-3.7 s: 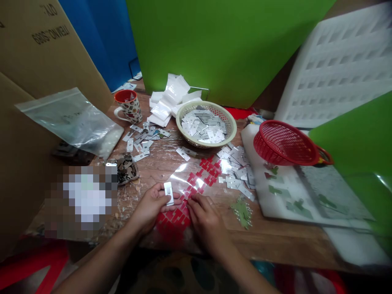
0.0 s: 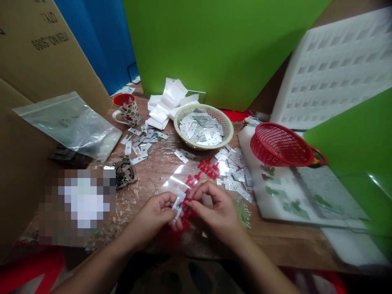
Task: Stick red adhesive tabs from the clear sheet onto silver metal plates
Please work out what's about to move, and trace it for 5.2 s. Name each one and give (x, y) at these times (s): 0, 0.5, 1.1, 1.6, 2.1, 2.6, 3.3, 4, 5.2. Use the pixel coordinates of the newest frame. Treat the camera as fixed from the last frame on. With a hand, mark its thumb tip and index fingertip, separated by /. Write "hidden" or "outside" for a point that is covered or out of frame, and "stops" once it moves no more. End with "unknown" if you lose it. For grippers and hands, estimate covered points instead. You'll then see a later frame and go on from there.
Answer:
silver metal plate: (179, 206) (180, 205) (183, 200) (184, 200) (184, 202) (185, 202) (181, 199) stops
red adhesive tab: (187, 201) (184, 202) (186, 182) (188, 181) (187, 181) (194, 174) stops
left hand: (184, 210)/(183, 210) (185, 206)/(183, 211) (180, 205)/(181, 209) (185, 201)/(182, 210) (186, 203)/(184, 209) (181, 203)/(186, 201) (169, 201)/(181, 195) (176, 204)/(180, 193) (176, 203)/(180, 192)
right hand: (191, 199)/(197, 202) (188, 198)/(195, 198) (187, 206)/(194, 186) (193, 198)/(196, 183) (189, 207)/(193, 183) (195, 197)/(202, 177) (192, 199)/(198, 178) (195, 194)/(201, 178) (194, 192)/(200, 175)

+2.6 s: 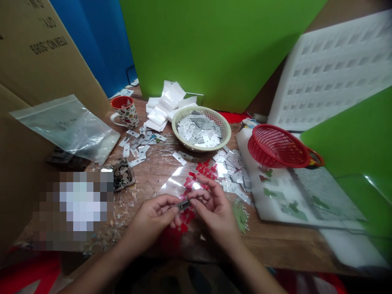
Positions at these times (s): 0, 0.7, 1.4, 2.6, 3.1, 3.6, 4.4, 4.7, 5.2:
silver metal plate: (183, 205) (178, 202) (180, 201) (179, 200) (175, 199) (162, 173) stops
silver metal plate: hidden hidden hidden hidden hidden hidden (168, 156) (187, 199) (191, 206)
red adhesive tab: (192, 176) (190, 178) (193, 178) (192, 176) (196, 172) hidden hidden hidden (196, 205)
left hand: (179, 206)/(184, 204) (167, 204)/(179, 198) (174, 206)/(178, 195) (174, 206)/(178, 194) (174, 202)/(179, 204) (162, 175)/(164, 178) (169, 160)/(166, 148) (198, 204)/(189, 195) (197, 211)/(200, 212)
right hand: (193, 200)/(199, 180) (189, 202)/(196, 180) (193, 196)/(198, 180) (192, 195)/(198, 178) (197, 188)/(201, 175) (214, 184)/(215, 179) (213, 190)/(218, 180) (197, 197)/(202, 181) (201, 205)/(208, 207)

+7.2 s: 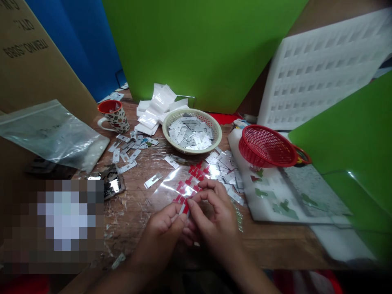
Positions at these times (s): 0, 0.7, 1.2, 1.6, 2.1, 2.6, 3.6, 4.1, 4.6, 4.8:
silver metal plate: (153, 180) (153, 180) (154, 177) (156, 174) (164, 186) (163, 187) (162, 187) (162, 188) (170, 203) (171, 205)
silver metal plate: (184, 210) (184, 211) (273, 138) (262, 142) (251, 146) stops
red adhesive tab: (186, 207) (185, 206) (278, 142) hidden hidden hidden hidden hidden hidden hidden
red adhesive tab: hidden hidden hidden hidden hidden hidden hidden (178, 188) (173, 200) (175, 202)
left hand: (192, 212)/(195, 220) (190, 213)/(191, 221) (158, 181)/(157, 177) (159, 177)/(157, 176) (172, 186)/(167, 188) (170, 186)/(168, 187) (169, 186)/(168, 186) (169, 186)/(167, 186) (177, 208)/(178, 201) (180, 210)/(180, 204)
right hand: (194, 200)/(194, 203) (197, 192)/(194, 184) (281, 143)/(276, 148) (288, 149)/(282, 144) (187, 183)/(183, 183) (183, 182)/(180, 181) (183, 182)/(180, 183) (183, 183)/(181, 186) (178, 198)/(178, 198) (179, 200)/(177, 200)

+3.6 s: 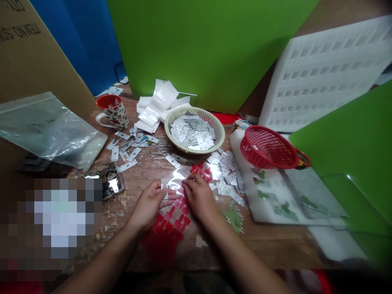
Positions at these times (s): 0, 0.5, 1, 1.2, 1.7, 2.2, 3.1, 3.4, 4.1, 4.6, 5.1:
silver metal plate: (165, 188) (164, 189) (175, 206) (177, 209) (177, 208) (177, 209) (181, 209) (181, 208) (181, 208) (192, 200) hidden
red adhesive tab: hidden (180, 189) (177, 202) (179, 204) (179, 203) (179, 203) (181, 201) (181, 201) (182, 200) (199, 192) hidden
left hand: (171, 186)/(170, 187) (171, 186)/(169, 187) (181, 211)/(181, 203) (184, 213)/(184, 206) (185, 212)/(185, 206) (186, 212)/(185, 206) (189, 205)/(188, 206) (189, 204)/(190, 204) (186, 205)/(187, 208) (183, 195)/(186, 193) (140, 152)/(136, 150)
right hand: (186, 183)/(182, 183) (185, 183)/(184, 187) (182, 200)/(182, 200) (184, 202)/(182, 202) (183, 202)/(182, 202) (183, 202)/(182, 202) (187, 195)/(184, 195) (188, 195)/(184, 195) (195, 186)/(191, 174) (204, 180)/(202, 183) (295, 152)/(301, 143)

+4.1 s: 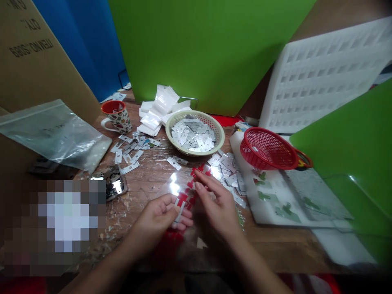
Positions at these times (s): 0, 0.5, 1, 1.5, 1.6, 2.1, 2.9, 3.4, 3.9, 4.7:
silver metal plate: (180, 207) (192, 198) hidden hidden hidden hidden hidden hidden hidden hidden
silver metal plate: hidden hidden (139, 152) (180, 207) (184, 215) (186, 210) (184, 218) (180, 181) stops
red adhesive tab: (182, 200) (198, 193) hidden hidden hidden hidden hidden hidden hidden hidden
left hand: (186, 205)/(187, 208) (183, 195)/(185, 194) (142, 155)/(138, 153) (179, 203)/(181, 204) (183, 213)/(187, 215) (190, 210)/(187, 213) (187, 214)/(187, 216) (184, 176)/(180, 180) stops
right hand: (194, 186)/(190, 175) (203, 181)/(201, 183) (290, 153)/(296, 143) (190, 201)/(185, 207) (188, 203)/(184, 210) (191, 198)/(189, 203) (190, 207)/(184, 200) (197, 168)/(197, 168) (199, 168)/(198, 166) (199, 167)/(195, 169)

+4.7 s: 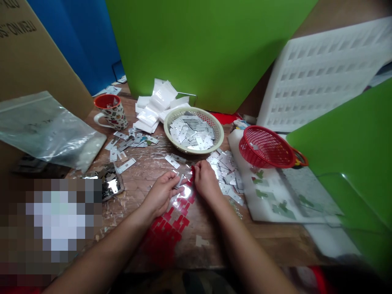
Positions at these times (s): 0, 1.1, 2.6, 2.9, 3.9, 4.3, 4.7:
silver metal plate: (179, 180) (189, 197) (191, 195) (191, 195) (188, 196) (242, 149) hidden
red adhesive tab: (193, 170) (192, 195) (192, 192) (192, 192) (191, 192) (247, 151) hidden
left hand: (182, 175)/(178, 178) (196, 204)/(195, 193) (198, 196)/(194, 191) (198, 198)/(194, 192) (196, 201)/(184, 198) (180, 173)/(181, 173) (172, 165)/(174, 167)
right hand: (198, 166)/(194, 167) (195, 194)/(197, 195) (202, 189)/(200, 190) (201, 189)/(200, 190) (191, 193)/(191, 196) (252, 154)/(249, 156) (231, 167)/(224, 162)

